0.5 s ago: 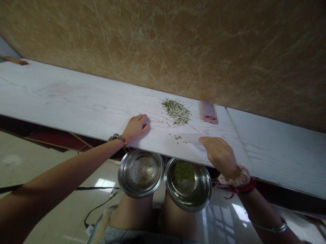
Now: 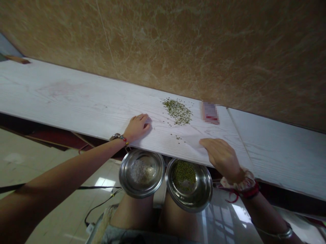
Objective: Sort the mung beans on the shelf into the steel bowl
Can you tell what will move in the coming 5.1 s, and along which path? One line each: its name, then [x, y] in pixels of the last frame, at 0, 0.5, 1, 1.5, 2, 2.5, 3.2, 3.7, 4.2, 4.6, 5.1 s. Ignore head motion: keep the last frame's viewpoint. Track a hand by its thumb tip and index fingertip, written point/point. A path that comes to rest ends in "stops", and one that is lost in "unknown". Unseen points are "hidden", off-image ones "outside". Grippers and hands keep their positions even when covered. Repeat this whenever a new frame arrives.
translucent plastic scraper card: [194, 142] [195, 143] [195, 144] [195, 145] [195, 146] [193, 145] [189, 144] [192, 147] [195, 149] [192, 164] [188, 147]
left hand: [148, 124]/[150, 119] [148, 124]/[150, 119] [148, 124]/[149, 119] [148, 124]/[149, 119] [155, 137]/[161, 131] [156, 139]/[162, 133] [156, 139]/[162, 134] [156, 139]/[162, 134] [156, 142]/[163, 142] [156, 142]/[162, 142] [157, 139]/[162, 132]
right hand: [209, 147]/[197, 144] [212, 149]/[199, 146] [212, 149]/[199, 146] [211, 150]/[199, 147] [211, 152]/[200, 149] [210, 151]/[196, 147] [204, 149]/[193, 147] [210, 154]/[196, 150] [210, 155]/[199, 149] [210, 172]/[195, 172] [201, 149]/[191, 145]

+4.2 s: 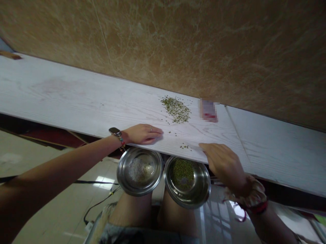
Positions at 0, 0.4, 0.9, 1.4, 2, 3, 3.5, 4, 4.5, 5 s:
translucent plastic scraper card: [194, 146] [190, 162] [187, 145] [187, 143] [187, 142] [186, 137] [182, 137] [185, 134] stops
left hand: [155, 140]/[161, 140] [155, 140]/[161, 140] [156, 138]/[160, 130] stops
right hand: [208, 152]/[197, 147] [209, 170]/[194, 170] [200, 147]/[190, 143] [201, 146]/[190, 142] [202, 145]/[191, 141] [200, 140]/[188, 136] [196, 139]/[184, 135] [196, 135]/[186, 132] stops

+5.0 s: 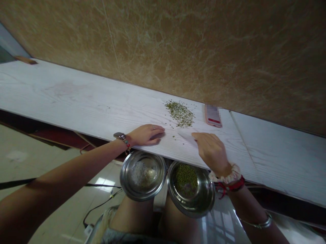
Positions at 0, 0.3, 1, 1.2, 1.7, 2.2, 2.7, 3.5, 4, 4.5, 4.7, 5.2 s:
translucent plastic scraper card: [188, 138] [182, 140] [190, 154] [196, 166] [200, 143] [178, 120] [175, 123] [182, 129] [186, 128] [187, 132] [192, 132] [191, 130]
left hand: [159, 140]/[163, 134] [158, 140]/[163, 134] [159, 144]/[164, 144] [158, 144]/[164, 144] [158, 141]/[164, 134] [158, 135]/[160, 128] [152, 127]/[153, 126] stops
right hand: [199, 139]/[190, 135] [194, 141]/[184, 141] [207, 157]/[196, 158] [216, 170]/[204, 171] [212, 147]/[202, 142] [185, 117]/[176, 115] [180, 120]/[170, 121] [191, 124]/[181, 125] [196, 124]/[187, 125] [200, 128]/[190, 132] [207, 126]/[195, 130] [200, 126]/[193, 126]

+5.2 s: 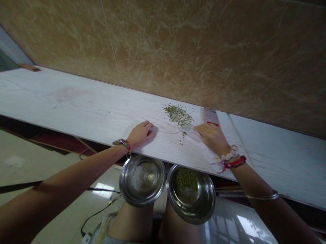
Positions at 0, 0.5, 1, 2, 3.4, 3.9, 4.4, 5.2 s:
translucent plastic scraper card: [191, 134] [193, 145] [196, 161] [210, 155] [205, 165] [200, 164] [201, 171] [208, 164]
right hand: [199, 130]/[192, 130] [205, 157]/[195, 153] [209, 179]/[197, 172] [223, 162]/[210, 152] [221, 179]/[209, 172] [214, 177]/[203, 170] [214, 183]/[202, 178] [224, 173]/[211, 165]

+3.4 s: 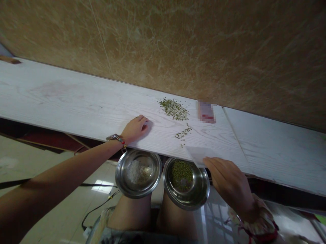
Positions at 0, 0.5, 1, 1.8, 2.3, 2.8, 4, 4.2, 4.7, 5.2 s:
translucent plastic scraper card: [199, 156] [194, 155] [194, 161] [202, 155] [197, 130] [201, 128] [203, 156] [201, 159] [215, 159] [215, 162]
right hand: [214, 168]/[203, 162] [207, 166]/[197, 160] [206, 171]/[196, 168] [216, 161]/[205, 155] [206, 131]/[199, 127] [211, 129]/[203, 126] [216, 172]/[205, 162] [214, 177]/[204, 168] [232, 177]/[221, 164] [233, 180]/[220, 166]

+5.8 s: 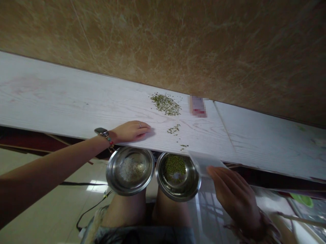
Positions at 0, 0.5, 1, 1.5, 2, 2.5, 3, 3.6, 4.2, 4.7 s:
translucent plastic scraper card: [204, 163] [197, 158] [192, 159] [203, 152] [198, 157] [204, 158] [203, 165] [202, 162] [202, 158] [199, 155]
right hand: [219, 178]/[203, 169] [212, 172]/[198, 162] [206, 171]/[193, 163] [220, 164]/[205, 152] [212, 170]/[198, 164] [220, 171]/[209, 165] [222, 179]/[208, 172] [220, 174]/[204, 166] [221, 172]/[204, 159] [216, 168]/[202, 157]

